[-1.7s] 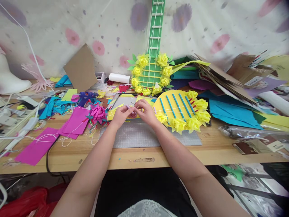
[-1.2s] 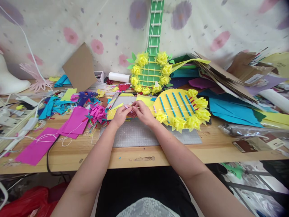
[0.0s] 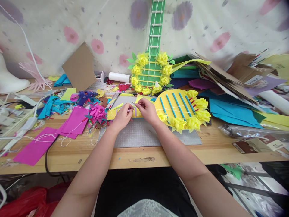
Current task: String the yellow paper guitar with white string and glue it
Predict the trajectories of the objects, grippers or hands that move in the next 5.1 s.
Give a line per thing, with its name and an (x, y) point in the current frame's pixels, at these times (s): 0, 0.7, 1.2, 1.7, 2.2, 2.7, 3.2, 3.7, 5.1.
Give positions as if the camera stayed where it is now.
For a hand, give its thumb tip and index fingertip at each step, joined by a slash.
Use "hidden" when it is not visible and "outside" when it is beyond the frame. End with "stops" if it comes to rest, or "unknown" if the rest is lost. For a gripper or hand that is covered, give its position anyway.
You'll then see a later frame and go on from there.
left hand: (133, 110)/(133, 110) (133, 106)/(133, 107) (133, 106)/(133, 108) (135, 107)/(134, 108) (138, 106)/(136, 109) (135, 104)/(133, 109) (136, 105)/(134, 109) (137, 105)/(133, 110) (133, 103)/(131, 107)
right hand: (135, 104)/(138, 106) (134, 102)/(140, 100) (134, 104)/(135, 106) (135, 104)/(136, 107) (135, 103)/(138, 109) (135, 108)/(133, 107) (136, 105)/(135, 106) (136, 104)/(137, 106) (132, 106)/(133, 106)

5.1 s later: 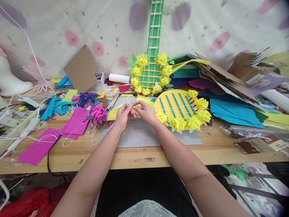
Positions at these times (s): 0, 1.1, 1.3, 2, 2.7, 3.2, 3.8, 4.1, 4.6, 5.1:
white string: (130, 104) (127, 108) (128, 109) (127, 109) (131, 107) (133, 108) (132, 108) (134, 109) (135, 109) (132, 108)
small lilac paper stick: (132, 112) (129, 113) (129, 113) (129, 114) (130, 112) (130, 114) (132, 118) (133, 119) (138, 119) (136, 114)
left hand: (133, 103)/(131, 108) (128, 105)/(127, 106) (128, 104)/(127, 106) (124, 105)/(124, 106) (129, 106)/(127, 108) (132, 106)/(128, 109) (133, 110)/(133, 111) (135, 114)/(136, 118) (137, 110)/(136, 114) (135, 108)/(134, 112)
right hand: (132, 107)/(133, 107) (132, 111)/(130, 111) (132, 110)/(129, 110) (130, 111)/(128, 112) (134, 107)/(133, 109) (136, 105)/(138, 109) (133, 107)/(135, 110) (134, 108)/(135, 111) (135, 104)/(135, 99) (132, 106)/(135, 108)

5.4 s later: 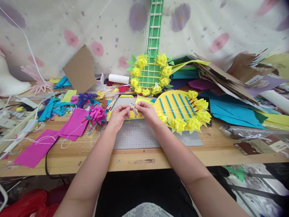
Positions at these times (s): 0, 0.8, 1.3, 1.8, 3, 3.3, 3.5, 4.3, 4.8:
white string: (132, 108) (131, 108) (131, 109) (130, 108) (131, 107) (129, 109) (128, 109) (126, 110) (131, 107)
small lilac paper stick: (135, 112) (134, 112) (133, 113) (130, 113) (129, 114) (129, 114) (129, 114) (129, 113) (135, 112)
left hand: (132, 108)/(130, 107) (131, 109)/(127, 107) (134, 110)/(122, 107) (131, 108)/(121, 109) (128, 106)/(119, 108) (126, 103)/(122, 104) (125, 103)/(123, 104) (122, 102)/(124, 106) (126, 103)/(126, 107)
right hand: (134, 105)/(137, 108) (132, 107)/(135, 105) (132, 109)/(138, 103) (131, 108)/(137, 105) (139, 104)/(147, 102) (135, 109)/(140, 106) (131, 113)/(134, 110) (130, 112)/(135, 108) (134, 107)/(140, 106)

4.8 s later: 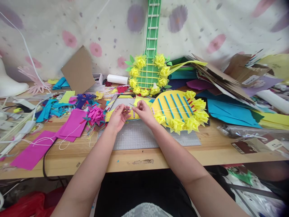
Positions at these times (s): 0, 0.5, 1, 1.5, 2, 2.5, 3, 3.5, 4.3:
left hand: (124, 104)/(125, 107) (129, 106)/(124, 113) (124, 101)/(123, 108) (132, 109)/(130, 113) (137, 106)/(130, 112) (133, 108)/(126, 113) (131, 103)/(127, 107) (126, 104)/(129, 107) (137, 110)/(132, 112)
right hand: (132, 107)/(139, 107) (135, 111)/(143, 107) (133, 108)/(138, 107) (132, 107)/(138, 113) (136, 107)/(144, 108) (136, 108)/(142, 110) (135, 106)/(140, 110) (138, 102)/(139, 108) (134, 107)/(136, 110)

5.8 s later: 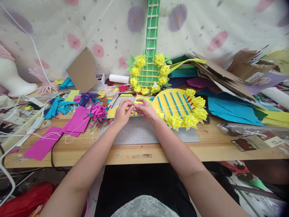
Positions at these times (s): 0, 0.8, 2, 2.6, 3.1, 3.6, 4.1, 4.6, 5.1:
small lilac paper stick: (134, 111) (134, 111) (134, 111) (134, 111) (131, 114) (131, 112) (134, 111) (136, 107) (133, 106)
left hand: (133, 106)/(134, 106) (135, 107)/(131, 106) (121, 102)/(122, 103) (126, 100)/(123, 106) (125, 100)/(123, 105) (126, 98)/(122, 103) (127, 93)/(124, 99) (133, 99)/(132, 103) (133, 102)/(134, 100)
right hand: (134, 104)/(138, 101) (133, 102)/(136, 107) (142, 98)/(143, 96) (136, 105)/(137, 103) (131, 111)/(133, 116) (128, 106)/(138, 111) (135, 102)/(142, 106) (137, 103)/(142, 107) (134, 107)/(133, 109)

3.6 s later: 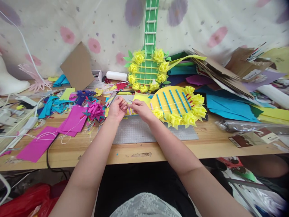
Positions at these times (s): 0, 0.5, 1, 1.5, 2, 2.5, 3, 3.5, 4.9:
white string: (129, 104) (132, 103) (133, 102) (132, 102) (131, 101) (130, 103) (135, 104) (135, 109) (135, 104)
small lilac paper stick: (130, 110) (133, 109) (135, 106) (132, 104) (131, 102) (129, 103) (132, 109) stops
left hand: (124, 96)/(120, 101) (126, 91)/(122, 97) (131, 97)/(131, 101) (132, 100)/(133, 98) (133, 102)/(131, 97) (131, 102)/(128, 99) (133, 105)/(132, 103) (136, 111)/(138, 106) (132, 100)/(130, 107)
right hand: (127, 104)/(136, 109) (134, 100)/(141, 104) (136, 101)/(141, 106) (133, 105)/(131, 108) (132, 106)/(130, 107) (133, 105)/(132, 105) (140, 100)/(139, 95) (140, 96)/(143, 91) (141, 95)/(140, 93)

